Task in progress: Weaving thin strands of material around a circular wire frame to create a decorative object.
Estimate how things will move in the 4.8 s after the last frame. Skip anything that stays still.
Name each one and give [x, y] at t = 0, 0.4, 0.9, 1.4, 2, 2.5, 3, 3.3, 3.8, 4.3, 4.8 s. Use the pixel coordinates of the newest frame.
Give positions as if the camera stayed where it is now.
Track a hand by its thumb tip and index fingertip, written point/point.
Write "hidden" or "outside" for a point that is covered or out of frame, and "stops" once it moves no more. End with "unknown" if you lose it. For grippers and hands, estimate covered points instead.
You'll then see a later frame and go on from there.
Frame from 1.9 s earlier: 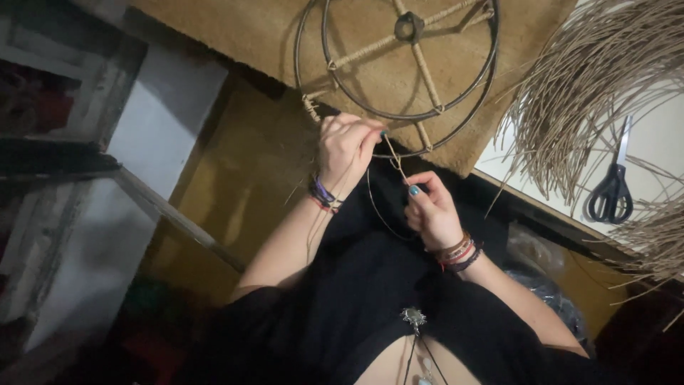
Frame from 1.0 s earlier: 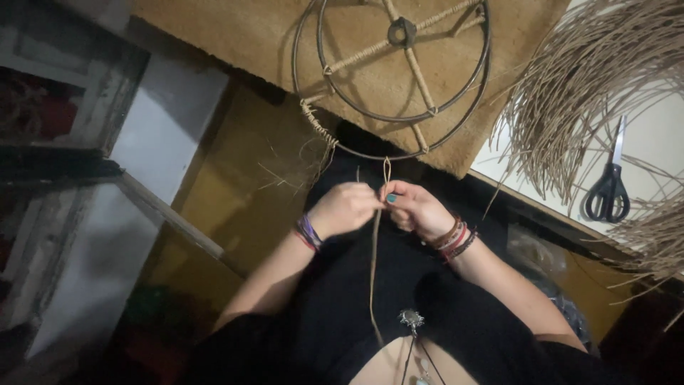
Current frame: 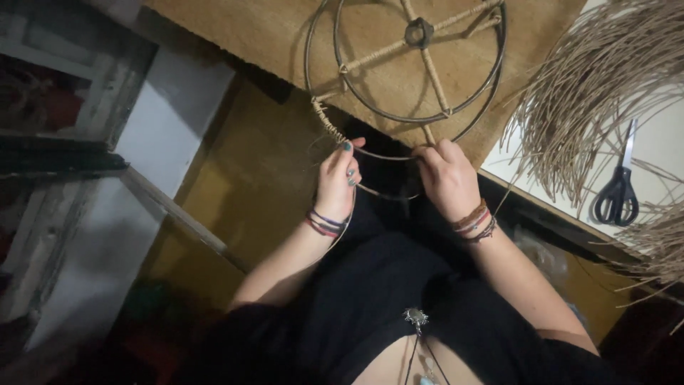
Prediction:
thin tan weaving strand: [356, 186] [320, 175] [326, 181] stops
thin tan weaving strand: hidden hidden hidden hidden hidden hidden outside [587, 171] [517, 234] [477, 230] [492, 237]
left hand: [349, 143]/[363, 140] [324, 167]/[320, 165] [478, 206]/[495, 186] [549, 210]/[569, 201] [544, 208]/[562, 202] [542, 205]/[559, 202] [540, 205]/[557, 204] [535, 175]/[550, 168] [496, 118]/[515, 125] [357, 89]/[376, 91] [519, 184]/[537, 176]
right hand: [418, 163]/[418, 154] [429, 187]/[431, 162] [664, 172]/[677, 150] [664, 83]/[665, 72] [642, 90]/[639, 82] [643, 93]/[640, 84] outside [636, 188]/[626, 186] [616, 226]/[599, 228] [621, 239]/[611, 235] [516, 225]/[503, 224]

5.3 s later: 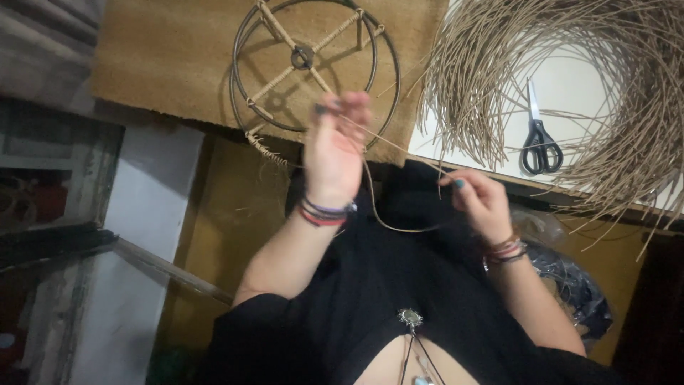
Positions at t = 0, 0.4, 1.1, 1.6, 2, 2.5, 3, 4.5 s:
thin tan weaving strand: [401, 229] [393, 174] [362, 203] [306, 172] [368, 175] [363, 171] [357, 185] [339, 162]
left hand: [327, 106]/[338, 100] [294, 101]/[299, 100] [343, 186]/[357, 180] [338, 174]/[333, 164] [344, 212]/[358, 209] [366, 157]/[368, 159] [337, 207]/[340, 189] [317, 134]/[322, 141]
right hand: [460, 181]/[445, 183] [444, 207]/[443, 217] [405, 173]/[393, 180] [353, 157]/[356, 164] [381, 185]/[370, 183] [375, 179]/[371, 164] [372, 180]/[365, 182] [372, 190]/[363, 182]

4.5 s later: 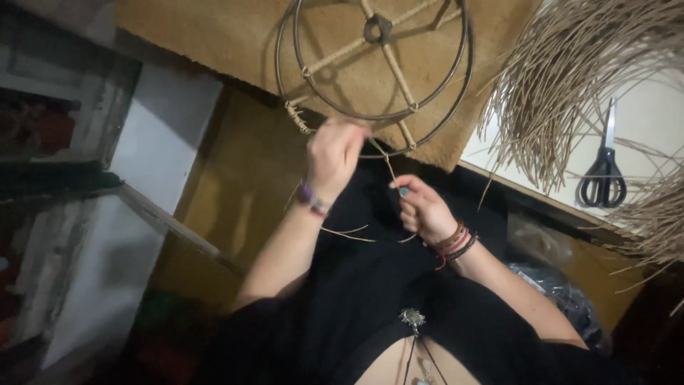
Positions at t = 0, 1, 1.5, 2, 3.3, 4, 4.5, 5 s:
thin tan weaving strand: [389, 166] [383, 160] [375, 159] [308, 186] stops
thin tan weaving strand: hidden hidden hidden hidden outside [468, 223] [457, 257] [459, 251]
left hand: [367, 127]/[370, 135] [390, 163]/[390, 153] [375, 157]/[385, 176] [315, 165]/[307, 171] [508, 214]/[534, 212] [361, 129]/[376, 142] [420, 207]/[430, 201] [376, 217]/[368, 227]
right hand: [404, 192]/[396, 182] [405, 151]/[405, 150] [400, 151]/[400, 149] [426, 165]/[426, 150] outside [562, 213]/[544, 216] [573, 196]/[555, 197] [568, 193]/[551, 193]

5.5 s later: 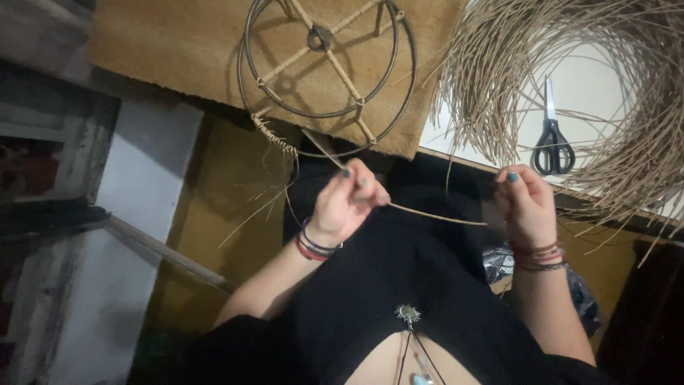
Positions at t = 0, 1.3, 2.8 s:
thin tan weaving strand: [433, 216] [381, 161] [412, 144]
left hand: [347, 164]/[361, 183] [342, 117]/[354, 111] [287, 123]/[290, 112]
right hand: [513, 174]/[501, 179] [406, 190]/[402, 197] [547, 162]/[549, 156]

